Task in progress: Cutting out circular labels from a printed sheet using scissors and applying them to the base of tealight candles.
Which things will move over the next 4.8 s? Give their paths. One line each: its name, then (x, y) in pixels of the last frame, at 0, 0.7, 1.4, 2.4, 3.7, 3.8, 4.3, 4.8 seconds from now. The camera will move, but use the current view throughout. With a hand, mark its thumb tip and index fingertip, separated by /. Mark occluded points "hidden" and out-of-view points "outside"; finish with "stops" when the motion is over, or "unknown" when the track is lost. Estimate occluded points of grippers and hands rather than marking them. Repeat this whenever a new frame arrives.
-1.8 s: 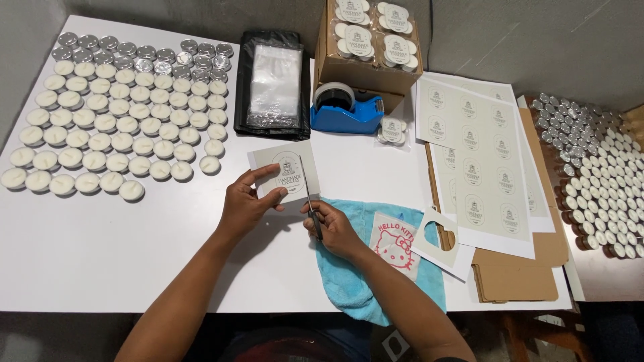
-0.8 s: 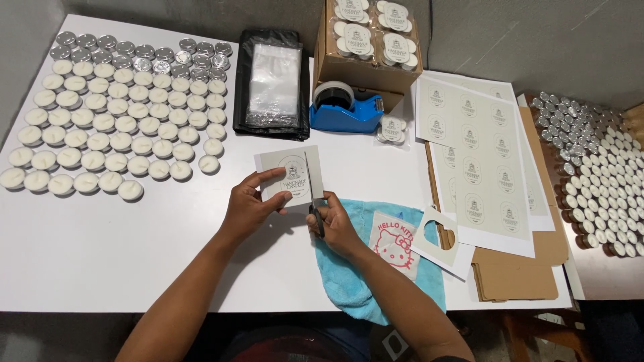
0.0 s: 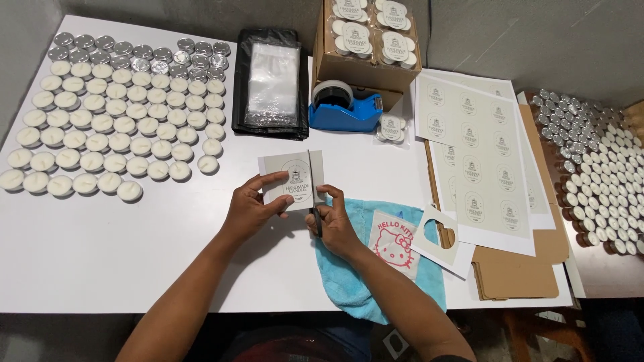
printed paper label piece: (295, 181) (296, 183) (297, 185) (293, 186) (285, 189) (285, 189) (292, 177) (294, 179)
left hand: (290, 201)/(286, 175) (290, 204)/(287, 176) (290, 205)/(288, 178) (285, 206)/(284, 178) (274, 208)/(278, 180) (273, 208)/(278, 181) (283, 192)/(269, 172) (293, 205)/(280, 173)

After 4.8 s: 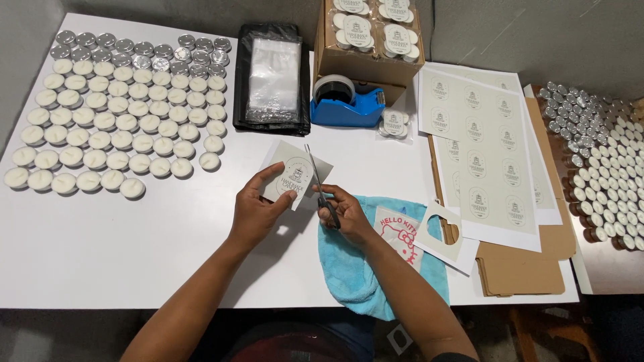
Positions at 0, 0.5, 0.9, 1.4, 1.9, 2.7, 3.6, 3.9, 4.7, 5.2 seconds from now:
printed paper label piece: (296, 175) (294, 176) (293, 177) (289, 177) (287, 178) (280, 174) (284, 177) (284, 178) (281, 178) (278, 179)
left hand: (295, 201)/(281, 169) (291, 201)/(279, 168) (288, 200)/(279, 167) (285, 200)/(277, 166) (279, 201)/(274, 166) (276, 187)/(263, 166) (285, 192)/(274, 163) (285, 191)/(274, 163) (283, 192)/(274, 163) (279, 193)/(274, 164)

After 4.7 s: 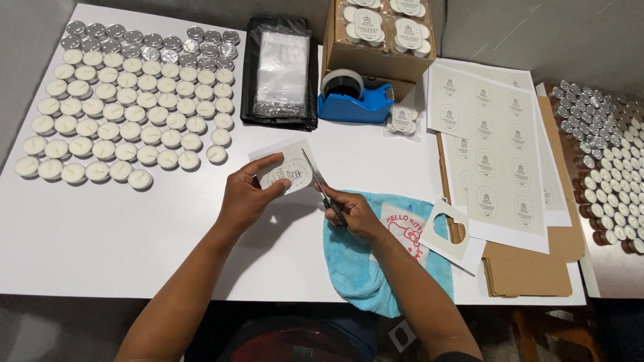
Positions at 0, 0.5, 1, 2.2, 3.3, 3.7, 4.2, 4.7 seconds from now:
left hand: (288, 186)/(280, 157) (285, 186)/(279, 157) (293, 182)/(273, 159) (290, 186)/(274, 158) (278, 177)/(262, 165) (294, 185)/(279, 163) (290, 190)/(277, 169) (290, 186)/(277, 161)

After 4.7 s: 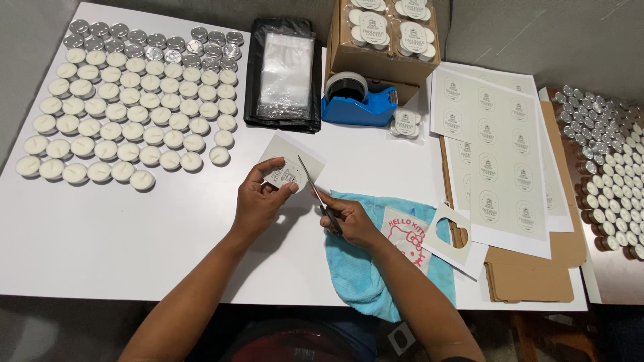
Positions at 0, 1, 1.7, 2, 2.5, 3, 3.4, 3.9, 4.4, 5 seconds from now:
printed paper label piece: (288, 171) (292, 171) (297, 169) (295, 169) (295, 171) (295, 170) (295, 171) (295, 172) (299, 172) (301, 174)
left hand: (292, 188)/(280, 163) (290, 190)/(278, 169) (295, 187)/(285, 165) (293, 187)/(285, 164) (291, 189)/(285, 167) (293, 189)/(286, 166) (295, 187)/(286, 164) (293, 189)/(286, 166) (295, 193)/(289, 170) (297, 193)/(292, 170)

